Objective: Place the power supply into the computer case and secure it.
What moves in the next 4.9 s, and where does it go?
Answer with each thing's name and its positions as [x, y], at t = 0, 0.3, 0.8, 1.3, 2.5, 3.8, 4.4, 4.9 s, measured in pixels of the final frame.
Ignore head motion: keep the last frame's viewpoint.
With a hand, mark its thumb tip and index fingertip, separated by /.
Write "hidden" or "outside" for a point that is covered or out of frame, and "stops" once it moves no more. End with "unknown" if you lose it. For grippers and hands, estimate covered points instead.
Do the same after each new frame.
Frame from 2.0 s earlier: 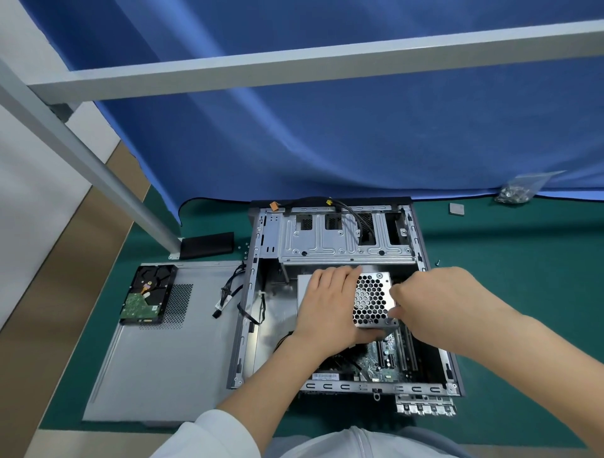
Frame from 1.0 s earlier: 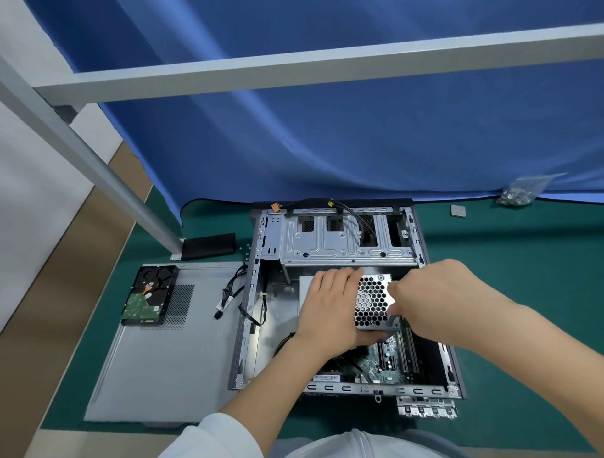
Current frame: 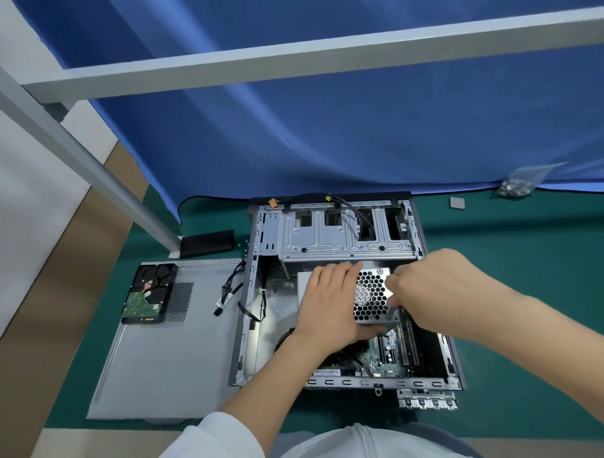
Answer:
silver power supply unit: [349, 297] [349, 298] [350, 297] [351, 297] [351, 297] [350, 298] [341, 294] [331, 262]
left hand: [391, 328]/[357, 259] [392, 327]/[357, 260] [392, 328]/[358, 261] [387, 327]/[358, 261] [387, 327]/[358, 261] [365, 327]/[343, 261] [352, 328]/[339, 252] [337, 296]/[320, 223]
right hand: [397, 289]/[407, 292] [399, 300]/[403, 298] [396, 298]/[416, 297] [394, 299]/[405, 299] [390, 304]/[397, 302] [357, 245]/[353, 247] [372, 259]/[355, 292] [347, 235]/[340, 263]

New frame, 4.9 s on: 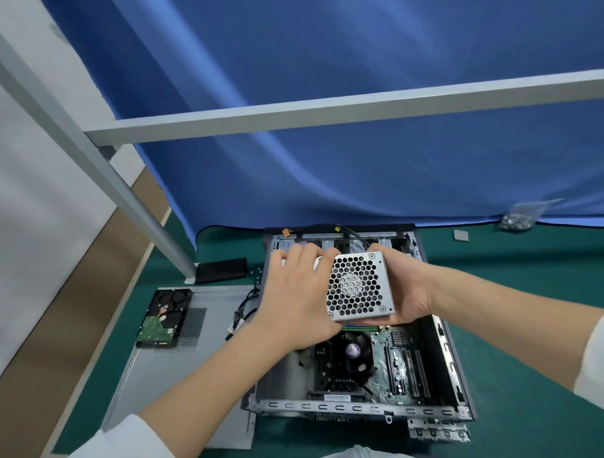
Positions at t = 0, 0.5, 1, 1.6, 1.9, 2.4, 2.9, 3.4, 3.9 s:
silver power supply unit: [342, 286] [364, 300] [369, 328] [367, 322] [365, 329] [363, 327] [354, 325] stops
left hand: [347, 318]/[332, 250] [312, 286]/[316, 311] [325, 305]/[329, 309] [330, 317]/[329, 314] [306, 307]/[309, 324] [310, 295]/[315, 308] [335, 300]/[342, 285] [365, 324]/[343, 272] [369, 352]/[330, 266]
right hand: [356, 262]/[350, 288] [360, 258]/[359, 261] [378, 326]/[337, 277] [400, 340]/[349, 277] [400, 342]/[348, 287] [393, 344]/[349, 285] [358, 345]/[345, 293] [358, 312]/[343, 280] [352, 334]/[342, 301]

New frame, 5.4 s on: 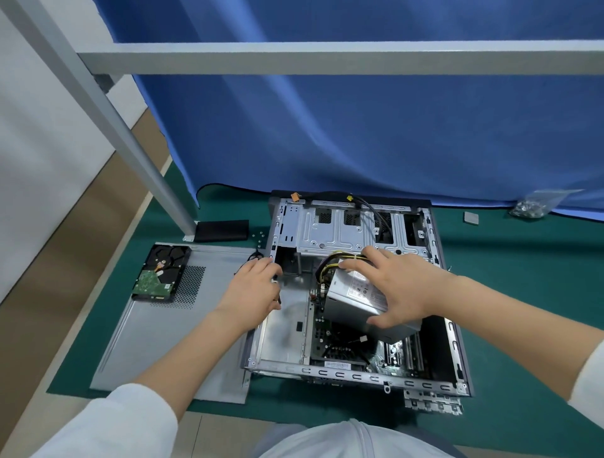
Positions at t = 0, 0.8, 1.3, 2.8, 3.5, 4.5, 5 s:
silver power supply unit: [366, 304] [319, 300] [315, 293] [289, 306] stops
black cable bundle with connectors: [258, 260] [264, 265] [263, 263] hidden [243, 269] stops
left hand: [286, 301]/[277, 291] [258, 252]/[253, 266] [258, 254]/[255, 267] [270, 231]/[262, 246] [300, 303]/[293, 248] [304, 347]/[323, 268] [287, 290]/[278, 275]
right hand: [366, 322]/[340, 260] [317, 308]/[309, 248] [315, 289]/[340, 242] [286, 299]/[302, 272] [301, 275]/[309, 270] [322, 275]/[317, 271] [299, 284]/[316, 289]

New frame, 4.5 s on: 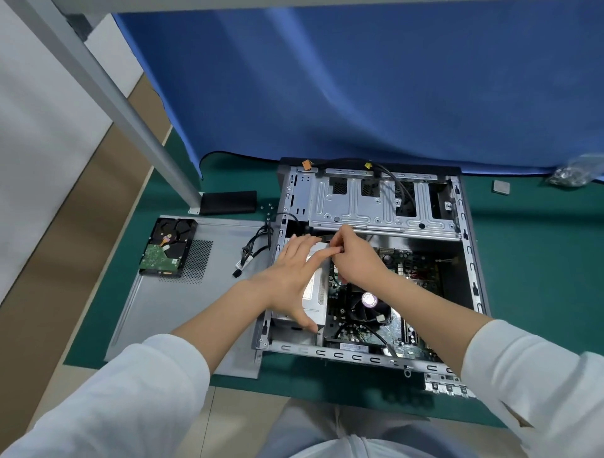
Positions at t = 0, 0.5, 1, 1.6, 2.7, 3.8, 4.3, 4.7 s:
silver power supply unit: [306, 287] [304, 283] [298, 281] [297, 282] [297, 305] [296, 306] [297, 304] [297, 299]
slim silver screwdriver: [385, 229] [385, 229] [385, 229] [385, 229] [385, 229] [385, 229] [375, 230] [337, 185]
left hand: [319, 328]/[340, 245] [300, 268]/[290, 251] [294, 267]/[287, 250] [277, 244]/[285, 260] [273, 244]/[283, 256] [298, 253]/[284, 254] [294, 255]/[289, 267] [263, 267]/[271, 268]
right hand: [338, 252]/[332, 247] [313, 261]/[332, 266] [310, 259]/[319, 266] [305, 243]/[310, 253] [297, 257]/[300, 268] [343, 251]/[348, 244] [374, 231]/[378, 229] [338, 196]/[338, 189]

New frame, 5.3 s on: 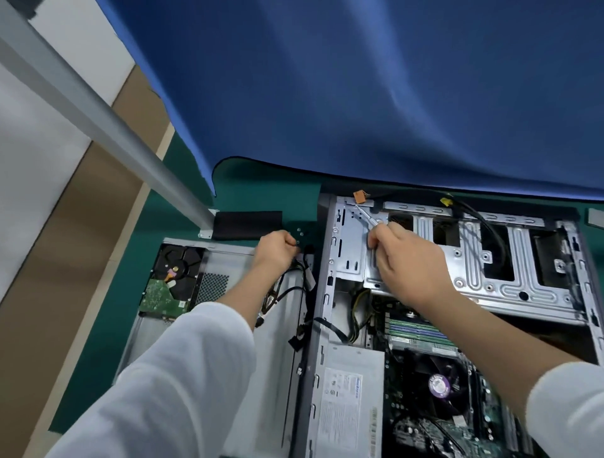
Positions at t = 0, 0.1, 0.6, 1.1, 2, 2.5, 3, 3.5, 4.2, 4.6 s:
slim silver screwdriver: [369, 219] [368, 217] [371, 217] [371, 259] outside outside outside outside outside outside
small screw: hidden hidden [292, 238] [315, 290] outside outside outside outside stops
left hand: [290, 246]/[294, 245] [286, 245]/[293, 244] [294, 237]/[292, 239] [303, 237]/[310, 237] outside outside outside outside outside outside
right hand: [380, 244]/[374, 246] [379, 243]/[374, 247] [379, 241]/[371, 243] [370, 267]/[356, 251] outside outside outside outside outside outside

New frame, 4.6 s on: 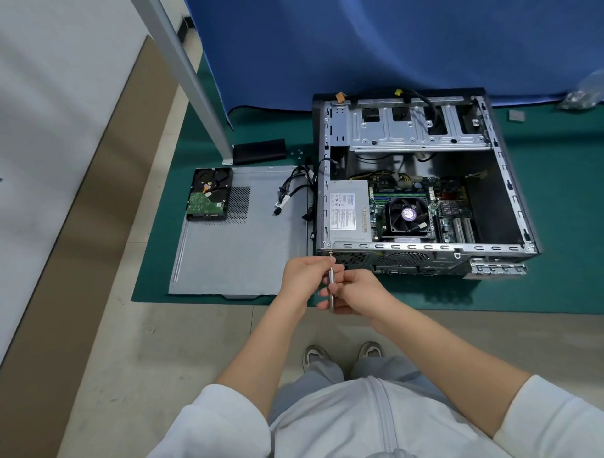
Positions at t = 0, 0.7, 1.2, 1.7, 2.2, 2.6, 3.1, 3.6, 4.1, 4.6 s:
slim silver screwdriver: [331, 284] [333, 283] [333, 282] [331, 285] [330, 283] [330, 280] [328, 284] [330, 270] [333, 265] [332, 264]
left hand: [332, 260]/[335, 262] [341, 258]/[335, 258] [334, 261]/[337, 264] [335, 262]/[341, 265] [342, 258]/[336, 262] [334, 265]/[338, 266] [340, 260]/[332, 273] [323, 233]/[315, 254] stops
right hand: [331, 285]/[321, 285] [319, 285]/[327, 291] [322, 282]/[321, 288] [328, 278]/[319, 285] [324, 279]/[322, 286] [325, 278]/[322, 277] [323, 279]/[320, 283] [322, 281]/[319, 276] [326, 270]/[325, 278] [329, 269]/[326, 273]

